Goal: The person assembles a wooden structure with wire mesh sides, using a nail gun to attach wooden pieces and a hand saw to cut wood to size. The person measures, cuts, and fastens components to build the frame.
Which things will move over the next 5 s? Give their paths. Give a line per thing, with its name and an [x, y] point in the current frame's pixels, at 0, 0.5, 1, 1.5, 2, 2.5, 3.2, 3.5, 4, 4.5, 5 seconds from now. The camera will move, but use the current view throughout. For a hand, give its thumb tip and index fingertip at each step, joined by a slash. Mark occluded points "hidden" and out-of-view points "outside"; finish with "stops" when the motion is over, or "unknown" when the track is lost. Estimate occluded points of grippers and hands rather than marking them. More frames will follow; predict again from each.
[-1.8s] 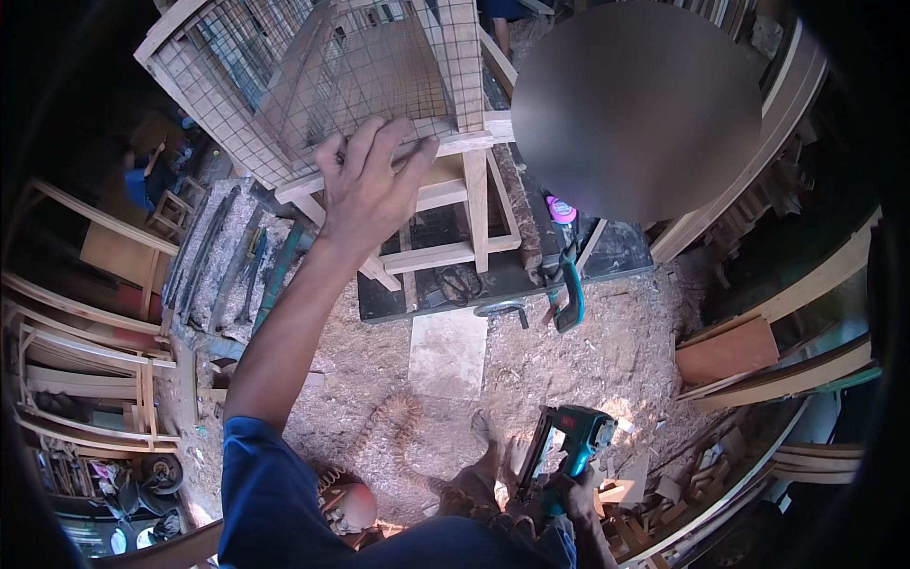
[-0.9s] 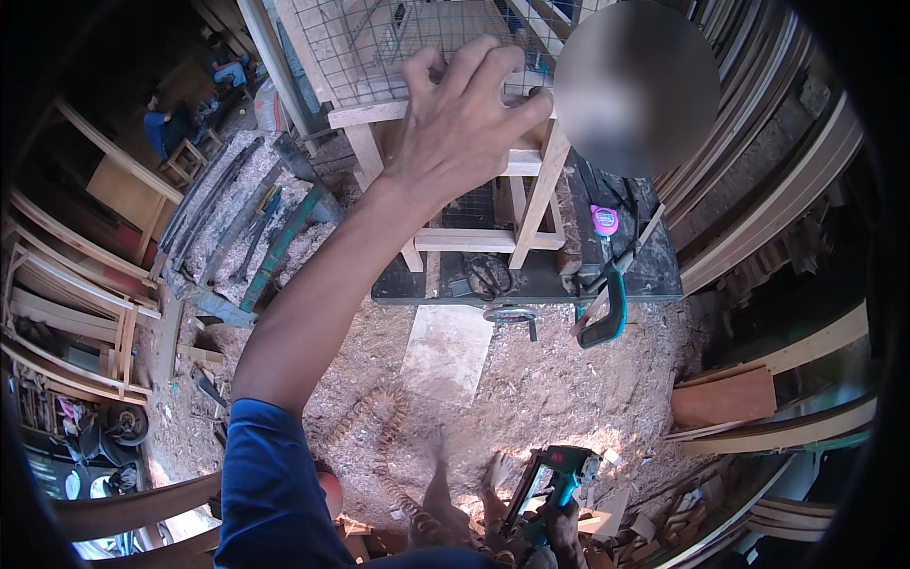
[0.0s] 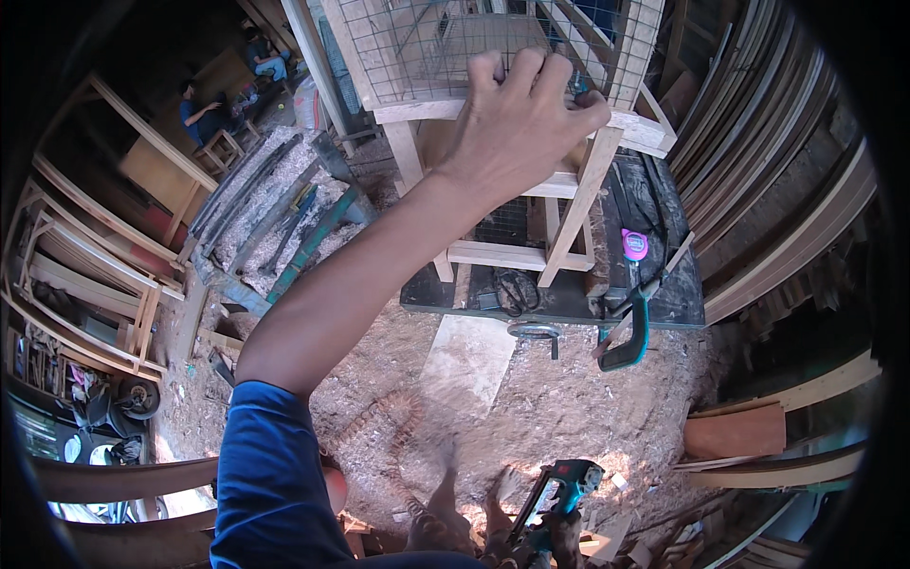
teal pneumatic nail gun: [566, 491] [574, 492] [564, 484] [557, 429] [619, 333] [653, 262] [597, 261] [613, 255] [608, 259] [619, 328] [633, 269]
left hand: [558, 116]/[582, 110] [543, 119]/[572, 111] [535, 119]/[566, 108] [524, 115]/[566, 106] [531, 113]/[569, 108] [539, 114]/[569, 112] [529, 115]/[552, 105] [526, 118]/[552, 108] [524, 122]/[552, 116] [532, 118]/[555, 118] [536, 121]/[560, 114]
right hand: [546, 515]/[550, 509] [553, 515]/[558, 513] [539, 511]/[547, 502] [531, 451]/[531, 441] [556, 347]/[545, 334] [564, 302]/[577, 286] [543, 302]/[580, 275] [544, 299]/[583, 274] [537, 303]/[579, 279] [553, 348]/[575, 311] [571, 300]/[568, 272]

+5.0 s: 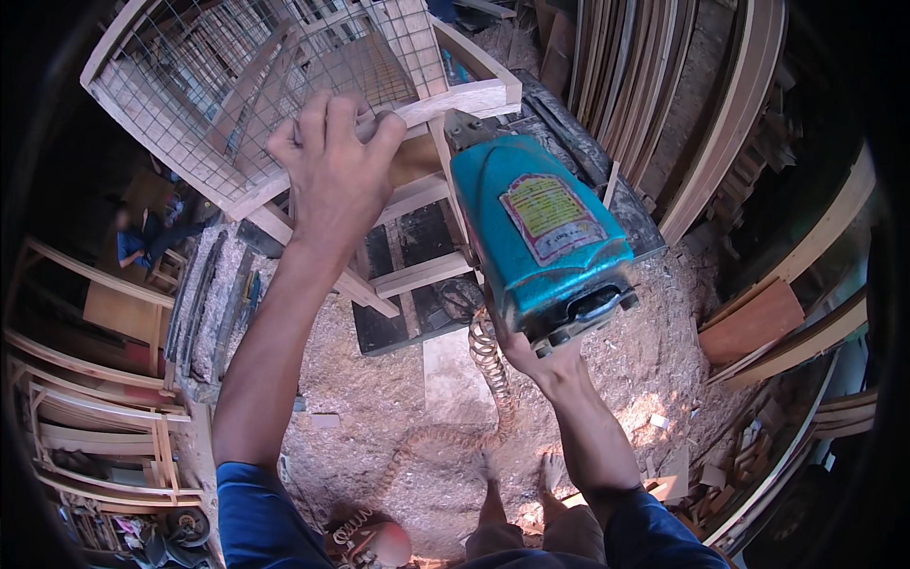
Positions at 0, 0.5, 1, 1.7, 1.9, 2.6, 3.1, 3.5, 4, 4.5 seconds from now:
teal pneumatic nail gun: [540, 235] [544, 245] [577, 378] [602, 472] [598, 471] [540, 497] [527, 492] [510, 472] [487, 434] [474, 350]
left hand: [372, 144]/[388, 126] [374, 145]/[393, 126] [369, 142]/[381, 121] [236, 224]/[222, 204] [249, 219]/[234, 189] [265, 207]/[223, 165] [283, 196]/[236, 166] [267, 198]/[235, 161] [260, 202]/[233, 162] [255, 200]/[227, 167]
right hand: [487, 294]/[477, 268] [481, 318]/[488, 283] [534, 422]/[534, 401] [586, 506]/[594, 488] [581, 500]/[597, 477] [520, 519]/[531, 521] [508, 497]/[512, 500] [487, 472]/[495, 464] [459, 474]/[472, 447] [420, 396]/[435, 381]

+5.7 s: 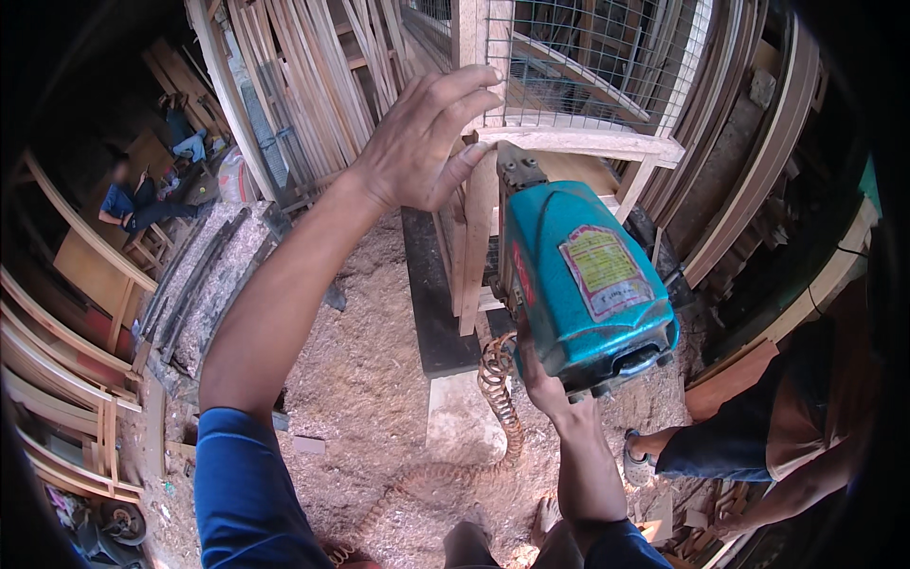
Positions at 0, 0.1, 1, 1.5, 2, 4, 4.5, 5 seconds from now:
teal pneumatic nail gun: [583, 277] [590, 292] [648, 283] [630, 440] [642, 455] [521, 509] [484, 446] [459, 421]
left hand: [480, 148]/[497, 95] [474, 144]/[495, 94] [466, 155]/[490, 110] [558, 177]/[547, 192] [549, 144]/[563, 178] outside [544, 500]/[539, 486] [515, 490]/[494, 468]
right hand: [526, 340]/[524, 347] [531, 344]/[528, 352] [608, 317]/[594, 341] [619, 475]/[623, 466] [647, 484]/[649, 478] [548, 525]/[541, 496] [518, 470]/[507, 438] [469, 463]/[475, 428]

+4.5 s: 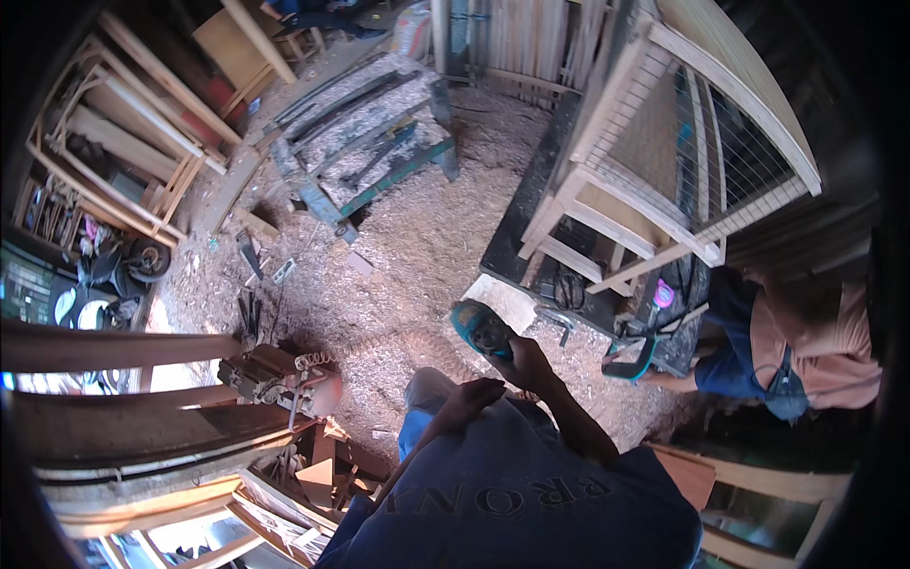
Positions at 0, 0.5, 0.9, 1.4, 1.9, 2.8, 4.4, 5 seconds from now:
teal pneumatic nail gun: [481, 330] [479, 297] [474, 279] [474, 187] [462, 156] [376, 175] hidden [568, 231]
left hand: [486, 395]/[491, 387] [476, 370]/[476, 348] [454, 353]/[455, 312] [469, 263]/[469, 245] [448, 235]/[455, 224] [440, 270]/[433, 238] [534, 232]/[537, 211] [395, 361]/[398, 357]
right hand: [487, 359]/[496, 336] [466, 330]/[484, 315] [455, 300]/[483, 290] [455, 214]/[494, 202] [461, 194]/[479, 172] [392, 217]/[402, 188] [505, 416]/[515, 416] [598, 406]/[601, 398]

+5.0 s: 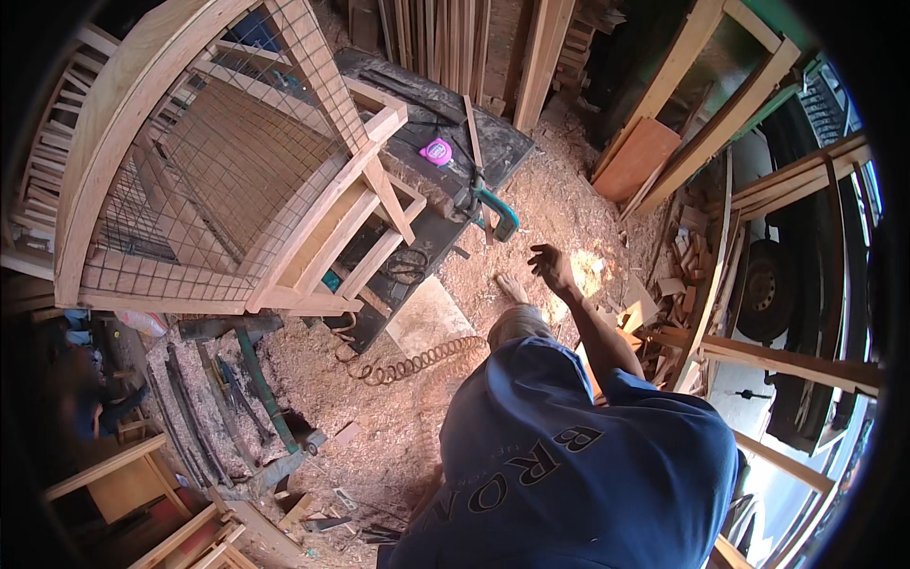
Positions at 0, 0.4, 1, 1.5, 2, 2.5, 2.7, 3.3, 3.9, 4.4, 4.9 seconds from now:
thin wooden strip: [475, 147] [475, 147] [475, 147] [475, 147] [475, 164] [586, 108] [598, 139] [410, 442] [341, 422] [185, 176] [61, 397]
black pen: hidden [428, 128] [424, 123] [439, 122] hidden hidden hidden [498, 257] [456, 238] [417, 207] [464, 259]
left hand: [443, 439]/[441, 434] [494, 366]/[490, 362] [515, 353]/[507, 352] [510, 345]/[508, 351] [509, 339]/[503, 342] [503, 325]/[500, 318] [537, 322]/[518, 296] [366, 480]/[368, 463] [370, 407]/[341, 392] [215, 203]/[187, 163] unknown
right hand: [537, 257]/[530, 249] [443, 139]/[445, 143] [432, 135]/[429, 134] [440, 130]/[443, 132] [461, 146]/[476, 141] [627, 73]/[612, 72] [675, 116]/[661, 106] [475, 290]/[472, 289] [434, 259]/[441, 271] [407, 235]/[381, 234] [460, 284]/[450, 285]

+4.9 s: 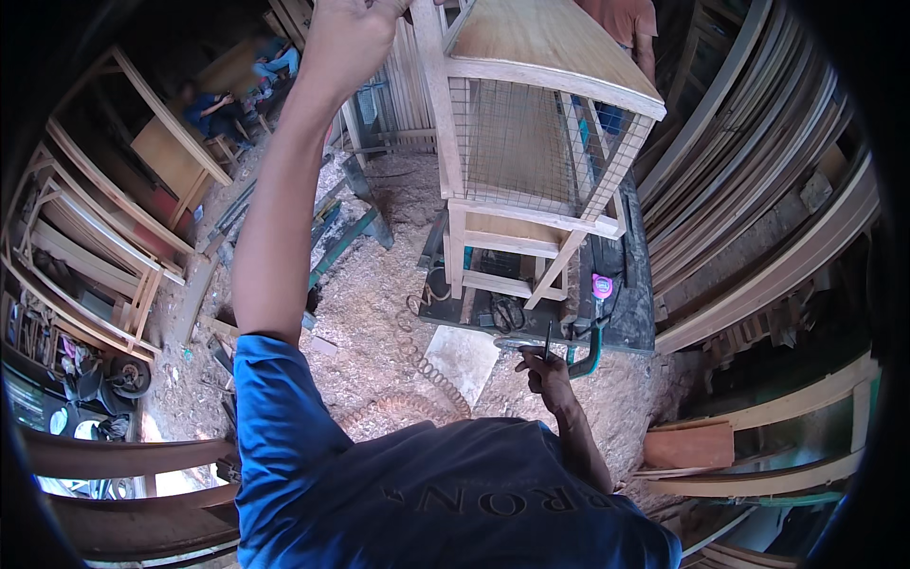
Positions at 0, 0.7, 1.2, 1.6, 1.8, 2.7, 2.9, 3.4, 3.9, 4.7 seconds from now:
thin wooden strip: [438, 85] [428, 81] [430, 63] [431, 73] [436, 65] [414, 25] [401, 38] [401, 32] [394, 30] [388, 27]
black pen: [547, 346] [539, 360] [535, 345] [565, 303] [543, 287] [531, 133] [570, 191] [556, 207] [507, 139] [488, 136]
left hand: outside [427, 10]/outside [435, 26]/[433, 10] [440, 32]/[427, 21] [445, 34]/[436, 23] [418, 45]/[414, 31] [415, 44]/[410, 29] [418, 46]/[412, 30] [413, 45]/[408, 29] [410, 45]/[404, 31]
right hand: [528, 354]/[522, 349] [515, 366]/[509, 362] [515, 344]/[503, 346] [542, 281]/[506, 282] [519, 257]/[502, 248] [474, 154]/[535, 123] [489, 213]/[559, 172] [598, 218]/[570, 198] [472, 100]/[481, 105] [455, 94]/[462, 106]

